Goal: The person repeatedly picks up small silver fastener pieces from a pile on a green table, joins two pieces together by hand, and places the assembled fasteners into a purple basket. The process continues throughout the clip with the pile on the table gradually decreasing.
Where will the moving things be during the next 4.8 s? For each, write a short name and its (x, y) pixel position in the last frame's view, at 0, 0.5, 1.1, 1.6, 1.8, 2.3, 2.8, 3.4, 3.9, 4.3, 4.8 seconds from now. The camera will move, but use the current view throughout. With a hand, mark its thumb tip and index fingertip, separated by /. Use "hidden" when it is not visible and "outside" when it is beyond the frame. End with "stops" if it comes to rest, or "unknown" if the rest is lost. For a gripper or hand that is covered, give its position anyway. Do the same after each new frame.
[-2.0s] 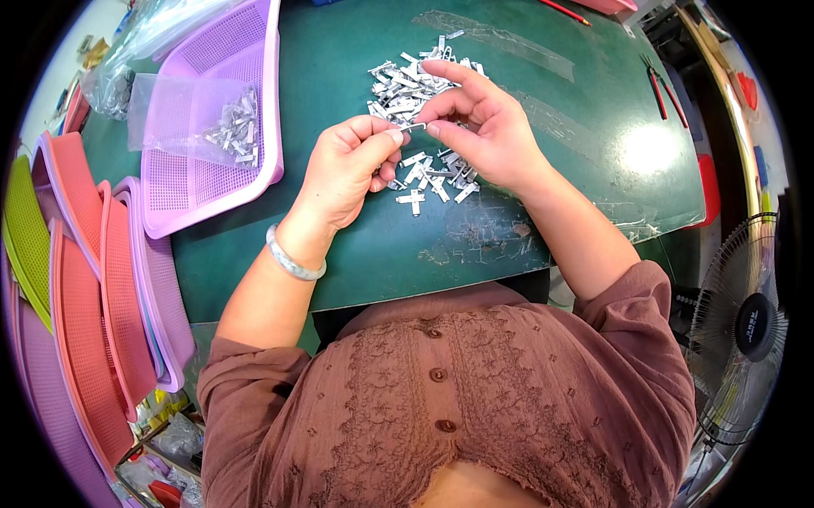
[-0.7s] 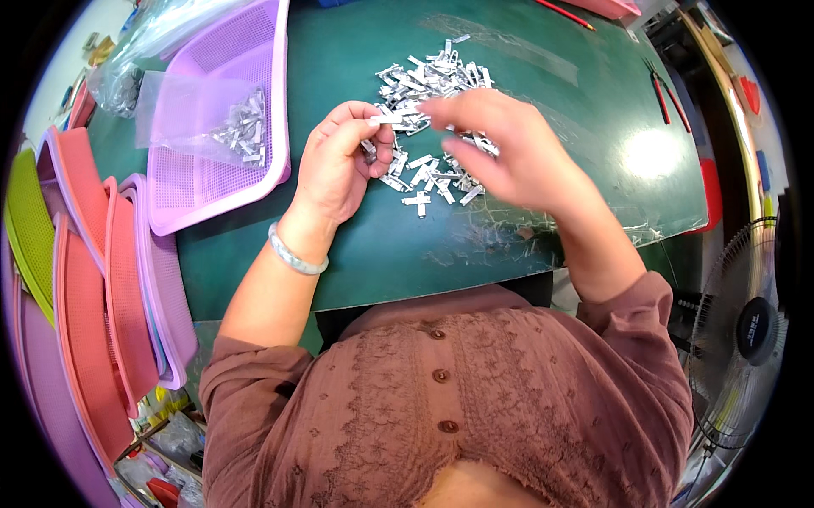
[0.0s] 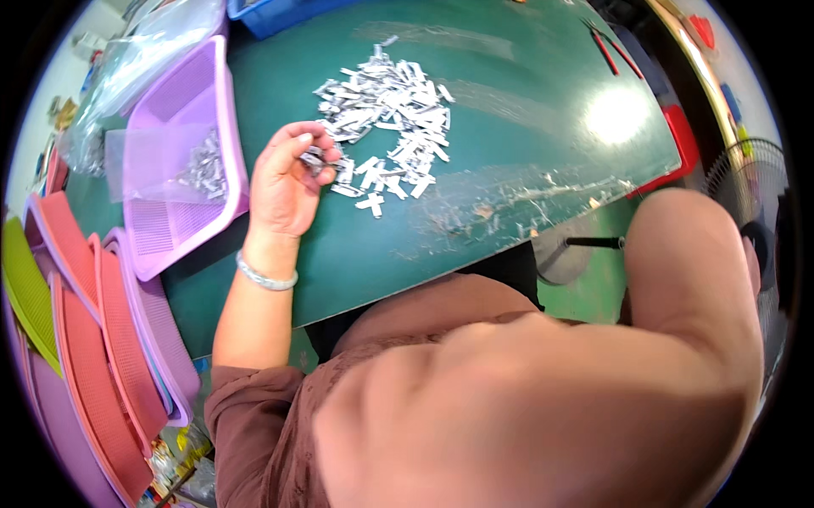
small silver fastener: hidden hidden hidden (355, 125) (359, 131) (355, 138) (356, 131) (362, 130) (361, 130) (360, 131) (323, 142)
left hand: (305, 137)/(317, 127) (337, 133)/(336, 125) (336, 126)/(331, 120) (349, 136)/(346, 126) (351, 142)/(349, 130) (348, 144)/(347, 141) (342, 139)/(348, 135) (351, 141)/(351, 138) (352, 143)/(355, 140) (352, 141)/(354, 135) (305, 134)/(316, 130)
right hand: (549, 448)/(509, 454) (495, 410)/(455, 412) (545, 415)/(516, 430) (431, 101)/(411, 75) (385, 106)/(371, 89) (373, 122)/(356, 89) (378, 116)/(362, 88) (382, 120)/(365, 91) (383, 125)/(364, 83) (383, 124)/(365, 74) (388, 150)/(353, 127)

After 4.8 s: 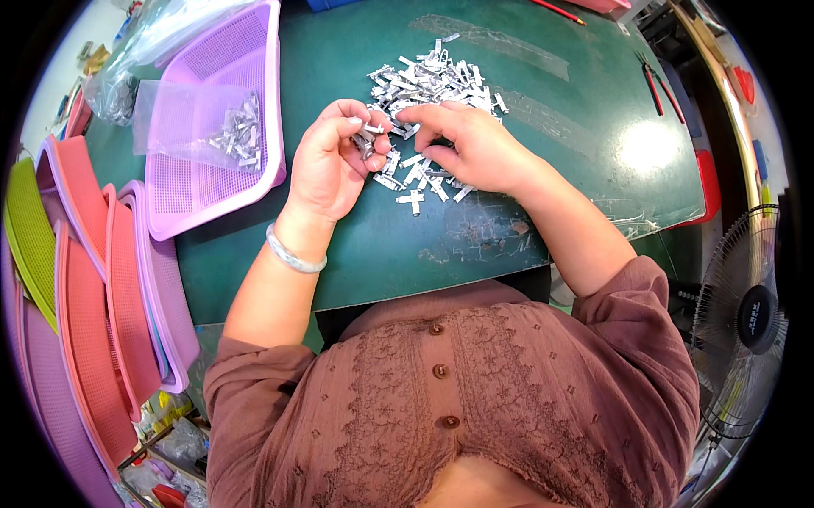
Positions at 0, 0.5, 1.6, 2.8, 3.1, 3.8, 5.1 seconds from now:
left hand: (354, 117)/(366, 114) (374, 119)/(380, 123) (393, 127)/(397, 133) (400, 133)/(407, 130) (389, 122)/(398, 124) (397, 127)/(401, 122) (399, 128)/(403, 125)
right hand: (433, 147)/(403, 118) (430, 148)/(398, 122) (440, 121)/(423, 80) (431, 138)/(411, 93) (433, 128)/(416, 80) (431, 124)/(419, 81) (433, 125)/(426, 62)

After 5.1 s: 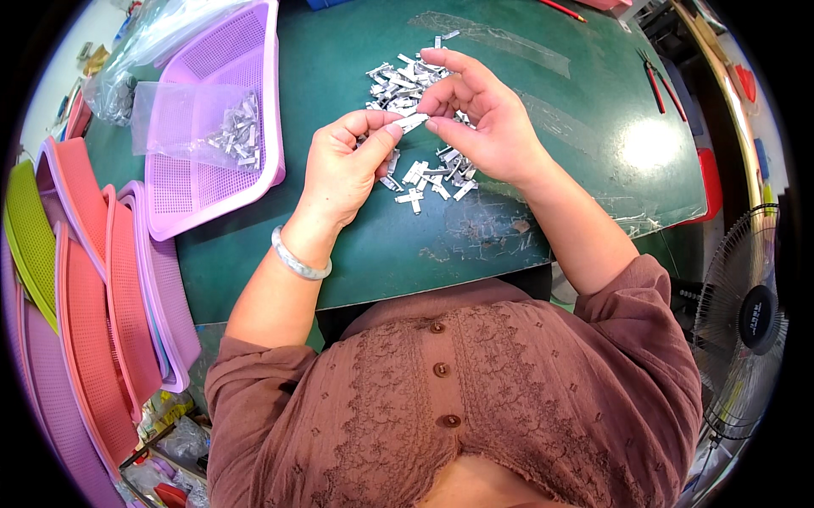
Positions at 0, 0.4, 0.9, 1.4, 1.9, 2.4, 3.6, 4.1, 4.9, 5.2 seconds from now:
bunch of silver fasteners: hidden (358, 142) (366, 153) (371, 158) (370, 156) hidden hidden (387, 178) (380, 162) (382, 164)
small silver fastener: (410, 122) (366, 121) hidden hidden hidden hidden hidden hidden hidden hidden
left hand: (398, 126)/(403, 123) (348, 113)/(365, 111) (373, 119)/(383, 115) (385, 126)/(390, 121) (381, 125)/(388, 123) (391, 129)/(397, 128) unknown
right hand: (433, 122)/(425, 59) (434, 145)/(401, 108) (434, 156)/(399, 126) (435, 156)/(399, 116) (441, 167)/(394, 128) (445, 141)/(411, 112) (433, 141)/(398, 107) (429, 132)/(403, 83) (427, 127)/(417, 74) (433, 120)/(422, 69)

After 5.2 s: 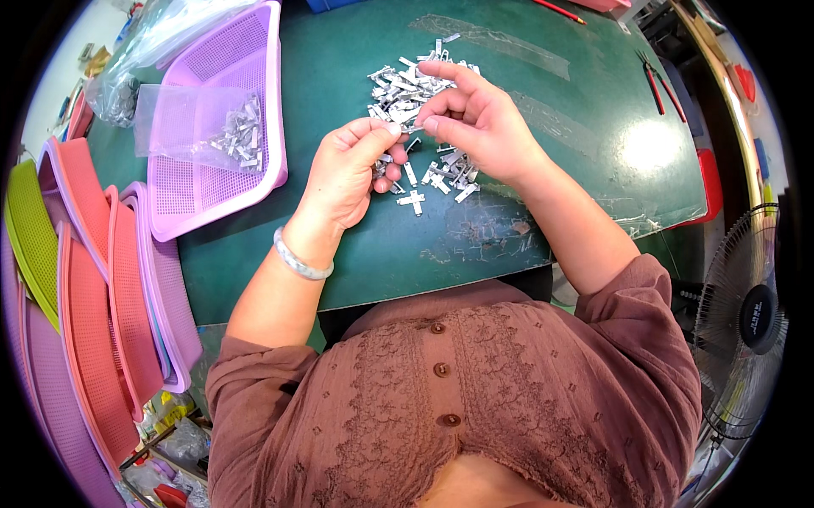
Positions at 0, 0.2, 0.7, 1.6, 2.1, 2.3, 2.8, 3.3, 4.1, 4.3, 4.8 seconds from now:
bunch of silver fasteners: (382, 166) (379, 166) (380, 165) hidden hidden hidden (377, 162) (366, 146) (377, 162) (378, 161) hidden
small silver fastener: (411, 130) (407, 126) (408, 127) (410, 124) (410, 124) (409, 125) (409, 125) (377, 130) hidden hidden hidden
left hand: (394, 126)/(400, 137) (390, 124)/(398, 136) (394, 126)/(399, 135) (400, 133)/(403, 126) (400, 132)/(402, 121) (401, 132)/(402, 121) (393, 129)/(395, 120) (364, 118)/(374, 113) (391, 126)/(398, 133) (391, 126)/(397, 130) (393, 130)/(399, 127)
right hand: (432, 122)/(422, 71) (436, 116)/(422, 74) (432, 117)/(420, 79) (432, 122)/(421, 75) (434, 123)/(426, 65) (435, 124)/(427, 64) (437, 123)/(424, 66) (427, 141)/(399, 105) (434, 128)/(417, 70) stops

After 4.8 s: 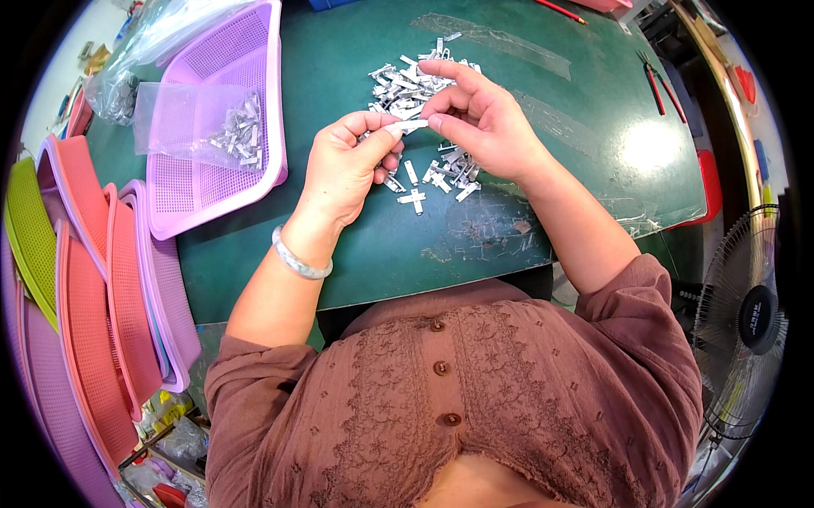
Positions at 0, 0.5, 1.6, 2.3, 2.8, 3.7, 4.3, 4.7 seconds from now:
bunch of silver fasteners: hidden hidden (358, 145) (367, 152) (379, 161) (383, 160) (369, 133) (356, 140)
small silver fastener: (410, 126) (411, 124) (354, 136) hidden hidden hidden hidden hidden
small silver fastener: hidden hidden hidden (409, 139) (408, 126) (412, 124) (410, 127) (357, 119)
left hand: (395, 129)/(401, 125) (398, 129)/(401, 124) (354, 112)/(366, 109) (375, 119)/(382, 117) (395, 126)/(399, 128) (397, 129)/(403, 122) (396, 129)/(400, 112) (350, 108)/(364, 109)
right hand: (437, 121)/(423, 70) (435, 126)/(423, 69) (426, 164)/(393, 102) (430, 135)/(413, 83) (433, 120)/(423, 72) (433, 124)/(421, 73) (433, 131)/(422, 66) (440, 153)/(410, 113)

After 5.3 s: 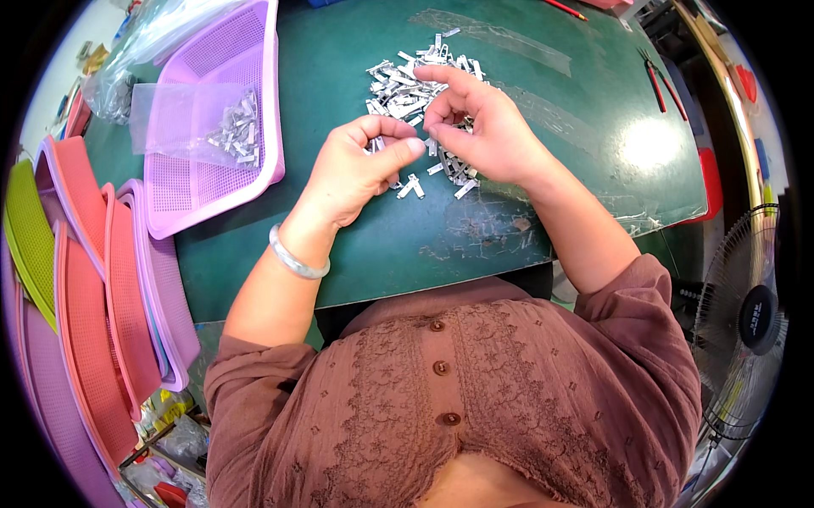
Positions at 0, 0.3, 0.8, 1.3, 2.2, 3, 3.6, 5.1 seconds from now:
bunch of silver fasteners: (375, 146) (378, 149) hidden hidden hidden (361, 141) (377, 161) (384, 165)
small silver fastener: (430, 146) (428, 136) (420, 129) (412, 122) (412, 121) hidden hidden hidden
small silver fastener: hidden hidden (429, 141) (429, 141) (429, 141) (429, 141) (427, 136) (412, 127)
right hand: (436, 128)/(419, 78) (435, 121)/(422, 73) (435, 112)/(422, 76) (435, 114)/(422, 77) (434, 122)/(423, 69) (444, 134)/(413, 104) (439, 129)/(409, 97) (433, 116)/(416, 83)

